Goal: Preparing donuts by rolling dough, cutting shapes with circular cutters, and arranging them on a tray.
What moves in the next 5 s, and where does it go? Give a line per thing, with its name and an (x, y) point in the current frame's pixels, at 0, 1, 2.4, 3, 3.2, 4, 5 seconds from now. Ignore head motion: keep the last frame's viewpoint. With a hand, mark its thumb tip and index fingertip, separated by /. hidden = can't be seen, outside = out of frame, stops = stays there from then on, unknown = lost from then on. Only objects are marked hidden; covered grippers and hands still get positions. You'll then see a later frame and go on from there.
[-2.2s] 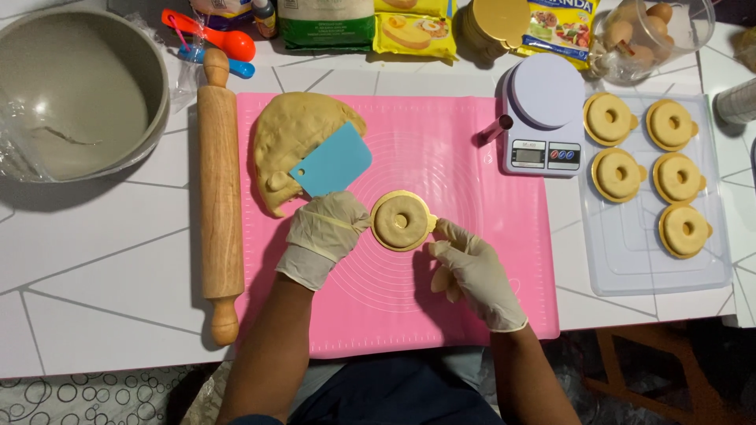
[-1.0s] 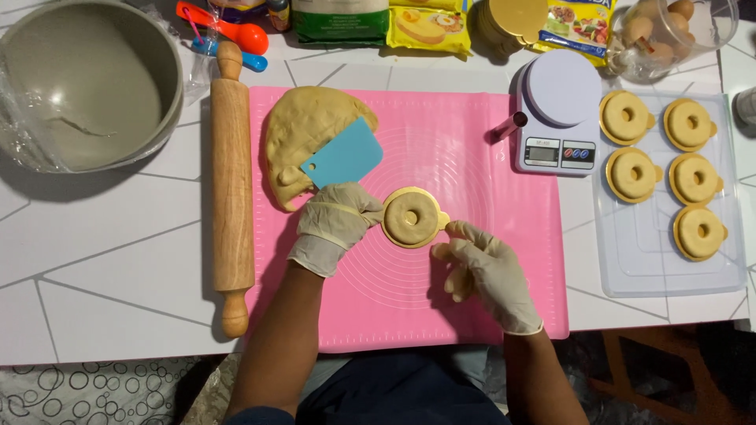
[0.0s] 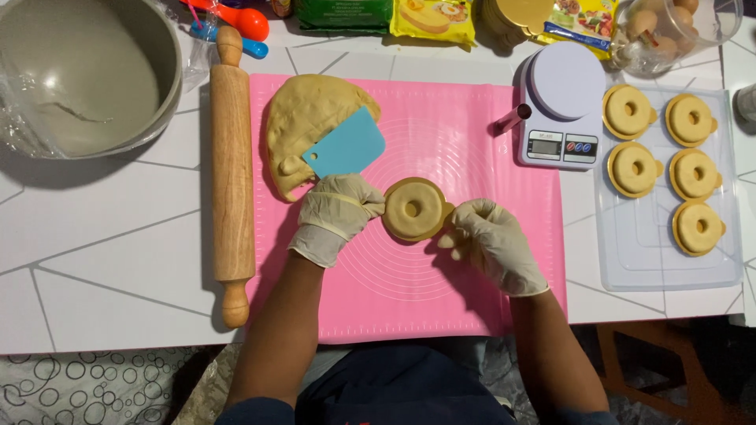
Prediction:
ring of donut dough on a round gold board: (415, 209) (417, 194) (430, 205) (622, 223) (636, 228) stops
left hand: (391, 217)/(375, 211) (391, 177)/(395, 176) (396, 186)/(398, 183) (387, 183)/(396, 189) (385, 181)/(392, 186) (383, 178)/(387, 187) (355, 151)/(350, 141)
right hand: (448, 213)/(453, 216) (459, 194)/(463, 194) (475, 203)/(477, 189) (661, 230)/(668, 221) (675, 235)/(682, 228) (693, 225)/(688, 221) (412, 177)/(409, 170)

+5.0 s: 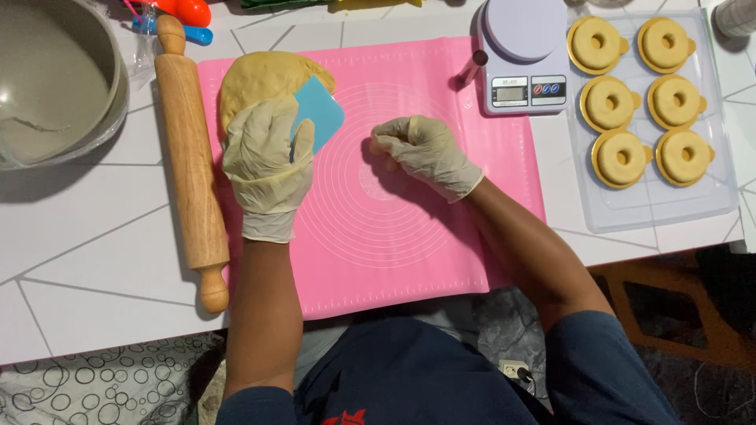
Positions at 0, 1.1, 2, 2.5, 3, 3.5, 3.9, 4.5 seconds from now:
blue plastic dough scraper: (312, 116) (304, 122) (304, 129) (289, 115) (236, 119) (232, 134) (227, 138) (242, 144)
left hand: (306, 120)/(297, 110) (254, 122)/(251, 109) (247, 154)/(239, 143) (251, 176)/(248, 169) (255, 175)/(256, 169) (245, 164)/(247, 161) (260, 169)/(255, 163) (263, 163)/(256, 156)
right hand: (375, 143)/(371, 136) (374, 147)/(374, 127) (318, 151)/(290, 85) (304, 131)/(294, 102) (259, 138)/(236, 100) (264, 143)/(238, 120) (264, 141)/(231, 114) (285, 178)/(267, 140)

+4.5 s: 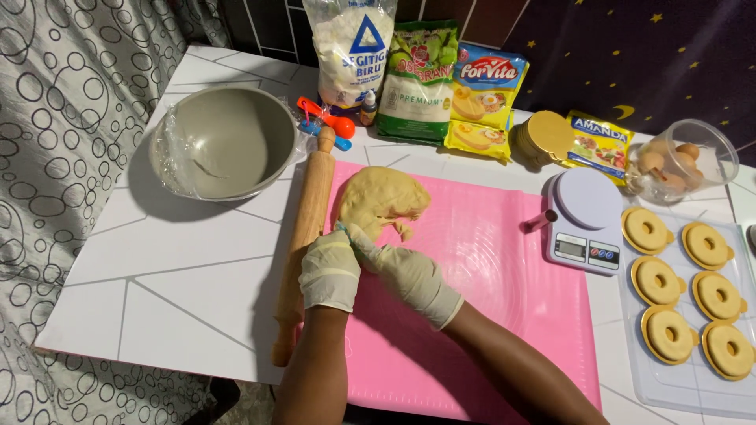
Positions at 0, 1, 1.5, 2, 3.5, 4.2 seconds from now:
blue plastic dough scraper: (343, 228) (417, 233) (405, 222) (412, 213) (422, 209) (421, 208)
small lump of dough: hidden (362, 263) (372, 260) (386, 252) (583, 242) (572, 281)
left hand: (351, 246)/(344, 239) (363, 259)/(358, 264) (383, 275)/(373, 259) (400, 258)/(395, 247) (397, 226)/(403, 207) (397, 228)/(403, 210)
right hand: (366, 264)/(365, 230) (432, 238)/(438, 210) (416, 225)/(412, 215) (409, 249)/(400, 222) (572, 230)/(575, 228) (570, 279)/(588, 254)

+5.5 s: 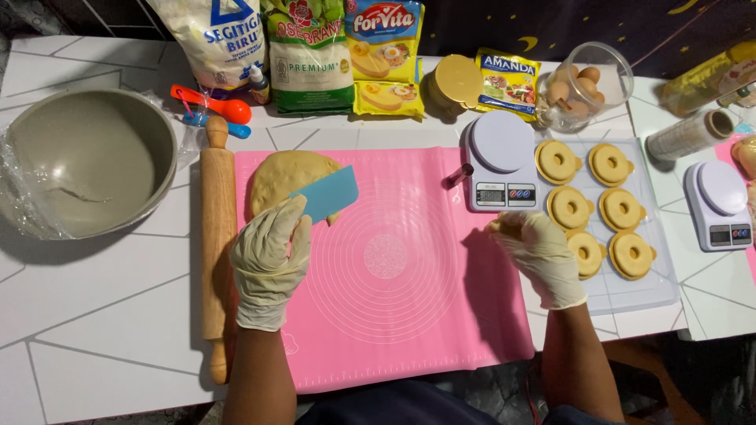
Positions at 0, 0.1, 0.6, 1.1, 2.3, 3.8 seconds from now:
blue plastic dough scraper: (326, 195) (325, 196) (325, 196) (326, 196) (342, 181) (329, 192)
small lump of dough: (499, 226) (507, 214) (515, 138) (509, 143) stops
left hand: (306, 220)/(304, 201) (305, 219)/(303, 201) (304, 218)/(303, 204) (303, 217)/(301, 203) (278, 212)/(278, 201) (259, 211)/(259, 202)
right hand: (486, 230)/(490, 227) (495, 219)/(503, 217) (505, 139)/(510, 144) (503, 140)/(513, 118) (341, 190)/(339, 181) (344, 186)/(337, 187)

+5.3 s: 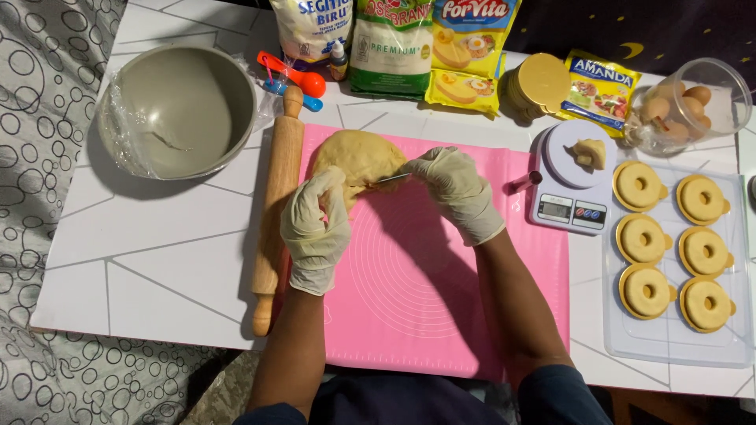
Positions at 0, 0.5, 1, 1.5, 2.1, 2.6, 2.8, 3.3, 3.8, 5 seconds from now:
blue plastic dough scraper: (396, 177) (387, 193) (382, 177) (381, 188) (372, 186) (375, 186) (374, 186) (374, 185) (373, 185) (378, 189)
tiny scrap of dough: (375, 217) (375, 217) (375, 217) (375, 217) (439, 234) (601, 156) hidden hidden hidden hidden
left hand: (337, 183)/(337, 176) (363, 193)/(357, 181) (361, 199)/(359, 199) (355, 216)/(355, 215) (354, 203)/(344, 209) (359, 200)/(349, 190) (361, 200)/(348, 191) (363, 200)/(349, 186) (362, 199)/(350, 185) (358, 191)/(346, 175)
right hand: (416, 175)/(403, 178) (409, 187)/(400, 195) (403, 178)/(408, 145) (407, 203)/(399, 197) (409, 247)/(407, 241) (575, 162)/(576, 166) (573, 162)/(571, 164) (470, 241)/(465, 238) (438, 271)/(433, 272) (577, 156)/(575, 148)

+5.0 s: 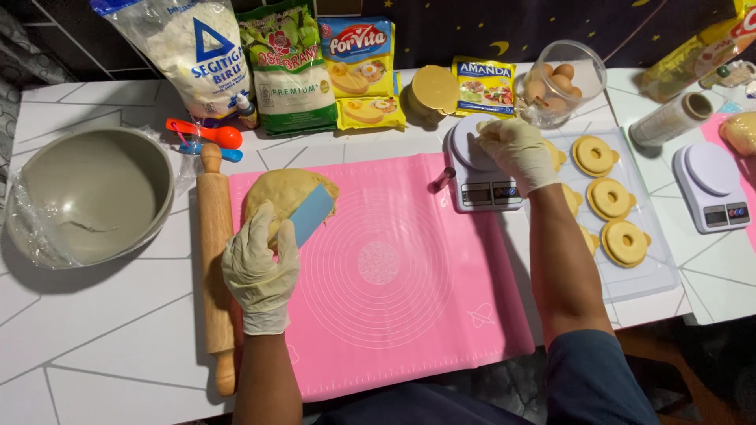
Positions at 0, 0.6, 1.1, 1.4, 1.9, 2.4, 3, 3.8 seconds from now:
small lump of dough: (488, 132) (420, 186) (384, 222) (386, 206) (388, 215) (398, 214) (408, 226) (411, 225)
left hand: (287, 222)/(271, 210) (294, 222)/(283, 208) (368, 204)/(368, 192) (360, 211)/(363, 197) (357, 211)/(360, 193) (354, 210)/(354, 197) stops
right hand: (480, 143)/(476, 136) (423, 182)/(429, 173) (379, 208)/(386, 207) (383, 198)/(389, 192) (372, 221)/(369, 198) (397, 212)/(382, 182) (397, 207)/(396, 212) (397, 212)/(395, 215)

